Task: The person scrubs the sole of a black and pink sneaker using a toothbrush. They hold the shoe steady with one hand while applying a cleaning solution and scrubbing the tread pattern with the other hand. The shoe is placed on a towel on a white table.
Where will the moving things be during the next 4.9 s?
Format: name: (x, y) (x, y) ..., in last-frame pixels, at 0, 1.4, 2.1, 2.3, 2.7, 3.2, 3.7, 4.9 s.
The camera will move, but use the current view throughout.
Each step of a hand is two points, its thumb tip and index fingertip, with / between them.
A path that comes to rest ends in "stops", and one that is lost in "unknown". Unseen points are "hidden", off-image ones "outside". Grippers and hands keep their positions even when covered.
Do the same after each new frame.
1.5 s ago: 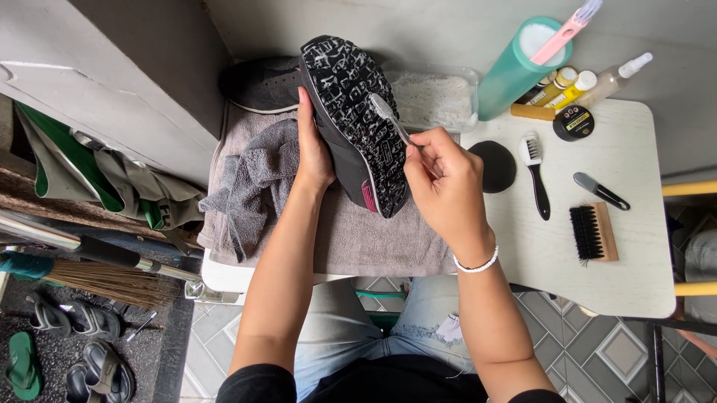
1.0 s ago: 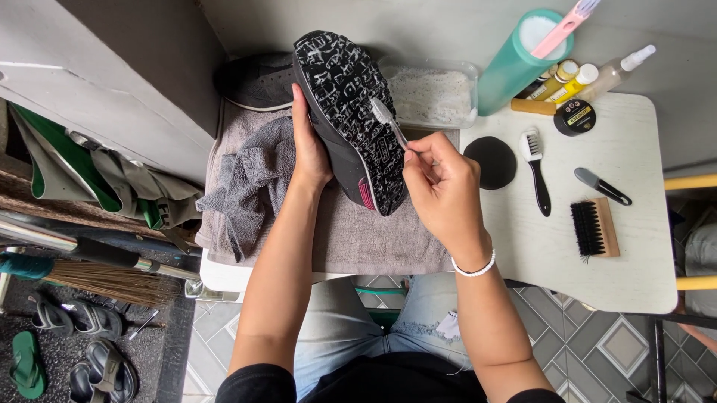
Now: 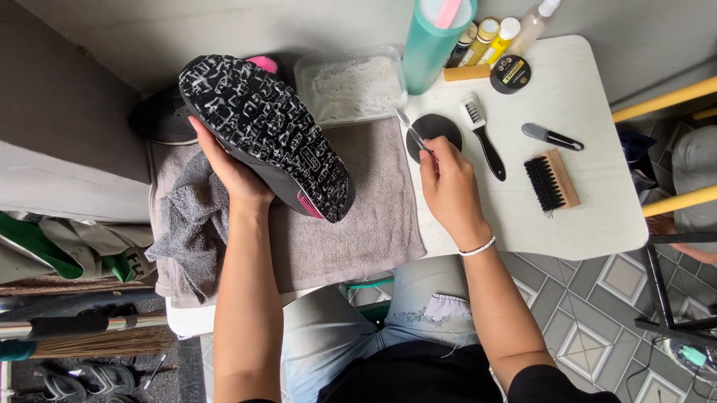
black and pink sneaker: (267, 137) (297, 112) (306, 116) (305, 119) (301, 118) (302, 120) (298, 120) (296, 123)
gray toothbrush with white bristles: (417, 137) (351, 43) (341, 55) (329, 75) (322, 102) (322, 85) (321, 85) (331, 97)
left hand: (184, 108)/(240, 83) (228, 71)/(277, 75) (266, 113)/(282, 147) (264, 117)/(283, 149) (260, 120)/(280, 150) (258, 122)/(280, 152) (258, 126)/(280, 153) (254, 127)/(277, 153)
right hand: (426, 150)/(425, 147) (380, 60)/(369, 54) (367, 78)/(351, 64) (357, 95)/(341, 83) (342, 121)/(330, 114) (354, 105)/(336, 99) (348, 98)/(323, 93) (365, 110)/(344, 108)

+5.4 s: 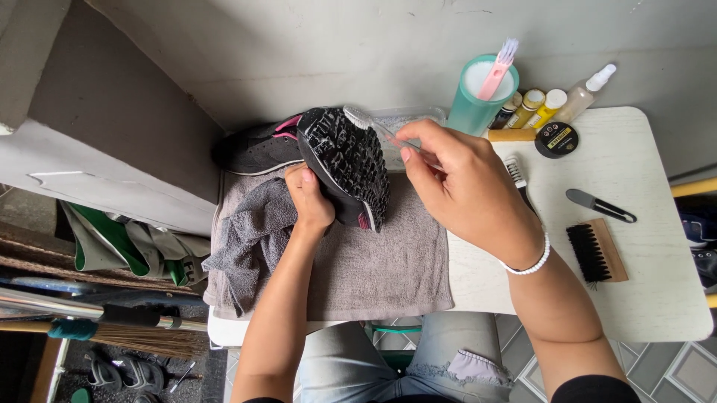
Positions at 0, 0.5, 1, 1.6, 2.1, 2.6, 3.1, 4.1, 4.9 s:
gray toothbrush with white bristles: (389, 134) (384, 134) (382, 131) (360, 164) (364, 157) (378, 128) (379, 129) stops
right hand: (406, 152)/(398, 145) (403, 155)/(395, 149) (399, 152)/(391, 144) (383, 176)/(374, 167) (387, 171)/(378, 165) (396, 147)/(387, 140) (398, 147)/(389, 140) stops

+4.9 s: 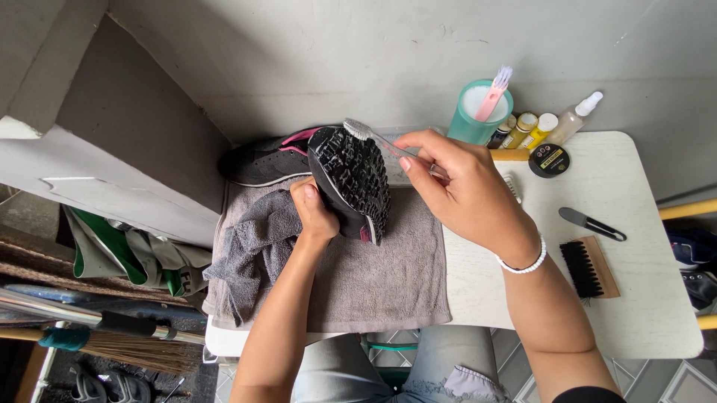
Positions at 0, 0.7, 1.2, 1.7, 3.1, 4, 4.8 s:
gray toothbrush with white bristles: (388, 144) (377, 154) (383, 147) (387, 143) (374, 160) (375, 150) (377, 151)
right hand: (406, 161)/(397, 153) (393, 169)/(382, 160) (401, 165)/(390, 153) (404, 161)/(393, 150) (392, 177)/(382, 166) (392, 169)/(382, 159) (392, 167)/(385, 160)

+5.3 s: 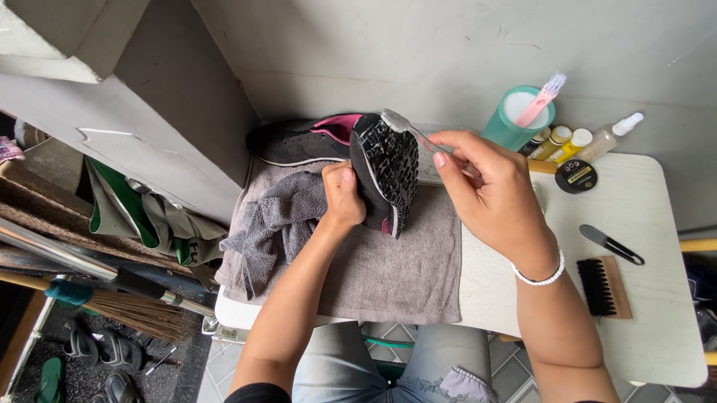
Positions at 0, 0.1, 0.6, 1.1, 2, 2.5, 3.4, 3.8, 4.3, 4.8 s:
black and pink sneaker: (384, 172) (385, 173) (386, 175) (387, 177) (383, 176) (383, 176) (345, 191) (327, 225) (358, 223) (370, 232)
gray toothbrush with white bristles: (422, 138) (424, 137) (426, 142) (415, 163) (415, 131) (406, 155) (450, 192) (443, 210) (485, 250) (505, 277)
left hand: (349, 171)/(345, 192) (350, 174)/(348, 193) (353, 178)/(347, 194) (355, 180)/(349, 196) (348, 174)/(355, 196) (347, 171)/(355, 193) (322, 182)/(349, 212) (332, 201)/(357, 223) (288, 254)/(312, 259) (275, 222)/(296, 220)
right hand: (440, 157)/(431, 145) (442, 156)/(432, 144) (447, 157)/(437, 146) (439, 178)/(427, 165) (434, 146)/(422, 134) (420, 174)/(413, 169) (460, 209)/(457, 199) (450, 234)/(448, 224) (476, 278)/(486, 259) (489, 304)/(500, 287)

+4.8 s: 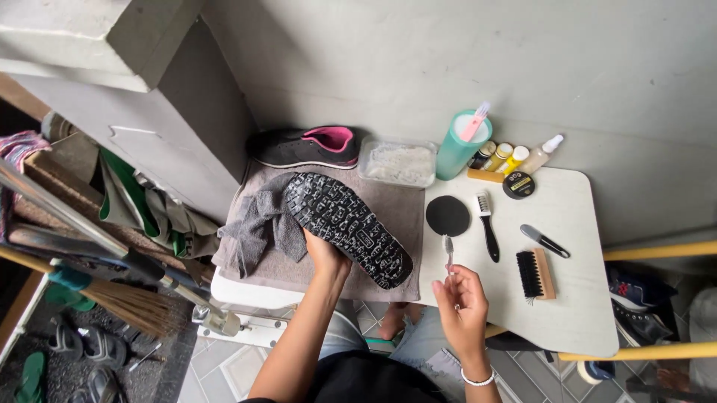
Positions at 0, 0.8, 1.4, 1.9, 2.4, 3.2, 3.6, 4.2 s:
black and pink sneaker: (347, 228) (355, 233) (390, 224) (379, 227) (351, 246) (332, 217) stops
gray toothbrush with white bristles: (449, 263) (454, 257) (495, 250) (487, 249) (448, 270) (394, 236) (397, 234) (392, 243)
left hand: (268, 217)/(286, 216) (324, 204)/(345, 202) (351, 387)/(357, 390) (375, 287)/(371, 305) (315, 237)/(342, 226) (290, 212)/(307, 197) (291, 208)/(307, 192) (296, 209)/(311, 193)
right hand: (436, 284)/(446, 272) (375, 288)/(442, 249) (396, 281)/(462, 246) (407, 284)/(462, 247) (373, 300)/(428, 269) (407, 247)/(400, 236) (410, 247)/(403, 241) (403, 260)/(396, 253)

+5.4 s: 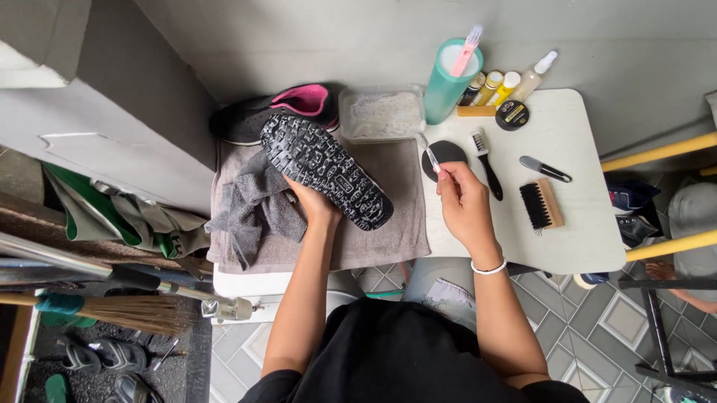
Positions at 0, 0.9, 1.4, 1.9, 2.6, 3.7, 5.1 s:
black and pink sneaker: (325, 171) (346, 164) (347, 161) (351, 161) (352, 159) (356, 159) (359, 165)
gray toothbrush with white bristles: (432, 160) (400, 185) (388, 177) (401, 178) (391, 188) (401, 185) (460, 188)
left hand: (282, 149)/(311, 141) (299, 146)/(336, 148) (298, 148)/(334, 156) (300, 149)/(336, 167) (303, 147)/(339, 167) (308, 146)/(344, 166) (313, 151)/(324, 127)
right hand: (447, 175)/(437, 174) (415, 198)/(407, 187) (411, 192)/(399, 182) (421, 192)/(408, 182) (410, 202)/(397, 192) (419, 200)/(407, 191) (433, 215)/(449, 201)

